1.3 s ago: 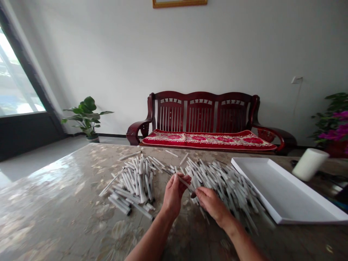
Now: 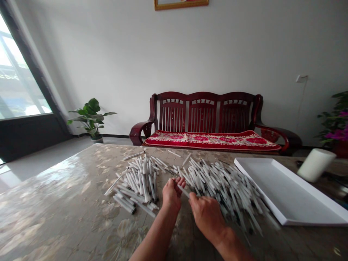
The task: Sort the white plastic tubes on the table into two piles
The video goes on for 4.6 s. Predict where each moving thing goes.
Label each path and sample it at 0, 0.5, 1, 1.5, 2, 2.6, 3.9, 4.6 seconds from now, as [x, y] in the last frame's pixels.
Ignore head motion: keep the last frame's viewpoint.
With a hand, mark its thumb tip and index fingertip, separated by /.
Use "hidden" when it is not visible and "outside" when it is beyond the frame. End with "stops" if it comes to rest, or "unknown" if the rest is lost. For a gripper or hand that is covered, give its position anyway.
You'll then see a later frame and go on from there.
white plastic pen tube: hidden hidden hidden [173, 179] [173, 174] [185, 180] [191, 181] [191, 180]
left hand: [173, 178]/[174, 180] [183, 181]/[183, 172] [162, 188]/[165, 187] [169, 190]/[175, 188] [177, 174]/[178, 176] [193, 183]/[190, 181] [192, 179]/[192, 187] [190, 178]/[191, 186]
right hand: [193, 199]/[191, 203] [198, 195]/[193, 187] [193, 199]/[189, 191] [200, 195]/[193, 190] [197, 191]/[195, 192] [204, 184]/[203, 193] [207, 182]/[205, 188] [207, 184]/[204, 178]

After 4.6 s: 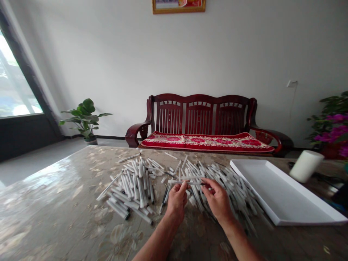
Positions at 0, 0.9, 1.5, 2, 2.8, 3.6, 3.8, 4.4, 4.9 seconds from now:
white plastic pen tube: [188, 183] [187, 183] [188, 183] [188, 183] [181, 182] [177, 178] [184, 186] hidden hidden
left hand: [187, 181]/[187, 188] [187, 181]/[188, 190] [189, 181]/[189, 189] [189, 181]/[188, 189] [177, 175]/[178, 174] [182, 177]/[180, 176] [183, 178]/[184, 182] [185, 182]/[181, 177] [172, 194]/[174, 190]
right hand: [203, 186]/[200, 180] [203, 185]/[200, 182] [203, 183]/[201, 190] [204, 185]/[200, 179] [198, 188]/[197, 196] [210, 181]/[203, 186] [196, 190]/[192, 204] [204, 188]/[203, 186] [194, 201]/[186, 195]

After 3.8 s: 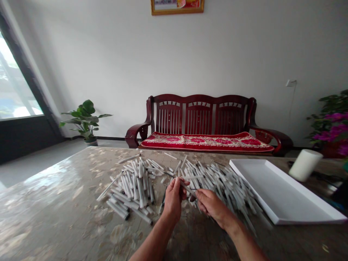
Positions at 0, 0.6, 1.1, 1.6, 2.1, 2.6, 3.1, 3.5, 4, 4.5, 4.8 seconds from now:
white plastic pen tube: hidden hidden [170, 184] [177, 180] [184, 187] [186, 186] [189, 185] [203, 183] [185, 183] stops
left hand: [182, 178]/[183, 182] [184, 182]/[181, 177] [172, 194]/[174, 190] [183, 179]/[181, 183] [189, 184]/[188, 185] [178, 177]/[179, 178] [180, 179]/[180, 187] [197, 189]/[196, 199] [186, 181]/[187, 186] stops
right hand: [195, 189]/[192, 203] [203, 187]/[202, 186] [194, 201]/[186, 194] [196, 190]/[195, 199] [195, 189]/[197, 200] [197, 189]/[197, 202] [203, 186]/[202, 184] [201, 184]/[195, 191] [200, 184]/[198, 197] [198, 188]/[198, 188] [199, 186]/[198, 192]

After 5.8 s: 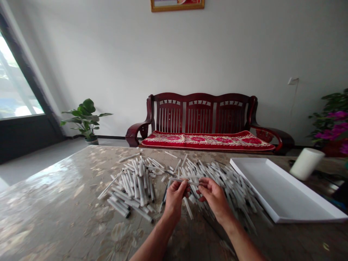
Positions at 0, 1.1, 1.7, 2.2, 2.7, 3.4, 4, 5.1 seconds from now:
white plastic pen tube: [187, 182] [173, 185] hidden hidden hidden hidden hidden hidden
white plastic pen tube: hidden hidden hidden [168, 183] [182, 183] [187, 186] stops
left hand: [187, 181]/[188, 183] [175, 186]/[172, 180] [157, 188]/[159, 185] [162, 193]/[166, 182] [186, 181]/[184, 182] [187, 182]/[185, 190] [189, 183]/[189, 190] [188, 183]/[188, 188]
right hand: [199, 185]/[198, 181] [203, 186]/[200, 182] [198, 194]/[191, 193] [198, 194]/[191, 194] [193, 190]/[190, 196] [198, 189]/[194, 188] [199, 187]/[198, 190] [200, 185]/[197, 186]

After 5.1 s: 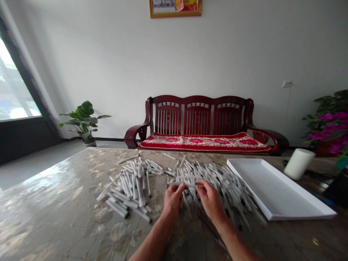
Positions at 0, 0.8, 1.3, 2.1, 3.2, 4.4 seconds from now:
white plastic pen tube: [184, 184] [183, 184] [182, 185] [169, 176] hidden hidden
white plastic pen tube: hidden hidden hidden hidden [172, 176] [179, 184]
left hand: [185, 183]/[185, 188] [185, 182]/[185, 188] [184, 181]/[184, 190] [173, 180]/[175, 184] [178, 186]/[176, 181] [184, 181]/[184, 189]
right hand: [197, 185]/[195, 186] [196, 186]/[195, 184] [196, 187]/[194, 187] [204, 185]/[203, 185] [197, 188]/[193, 189] [197, 186]/[193, 190]

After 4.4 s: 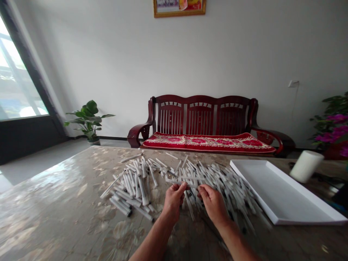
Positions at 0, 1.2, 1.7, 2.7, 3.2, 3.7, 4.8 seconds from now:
white plastic pen tube: [182, 184] [183, 184] [183, 184] [157, 180] [181, 183] [185, 188] hidden
left hand: [186, 182]/[187, 189] [188, 182]/[187, 188] [188, 182]/[187, 188] [163, 174]/[164, 181] [193, 185]/[191, 189] [177, 178]/[180, 181] [166, 186]/[162, 181]
right hand: [199, 187]/[195, 191] [200, 185]/[195, 191] [198, 185]/[195, 191] [215, 182]/[214, 185] [202, 185]/[199, 184] [193, 193]/[192, 202] [199, 192]/[192, 190]

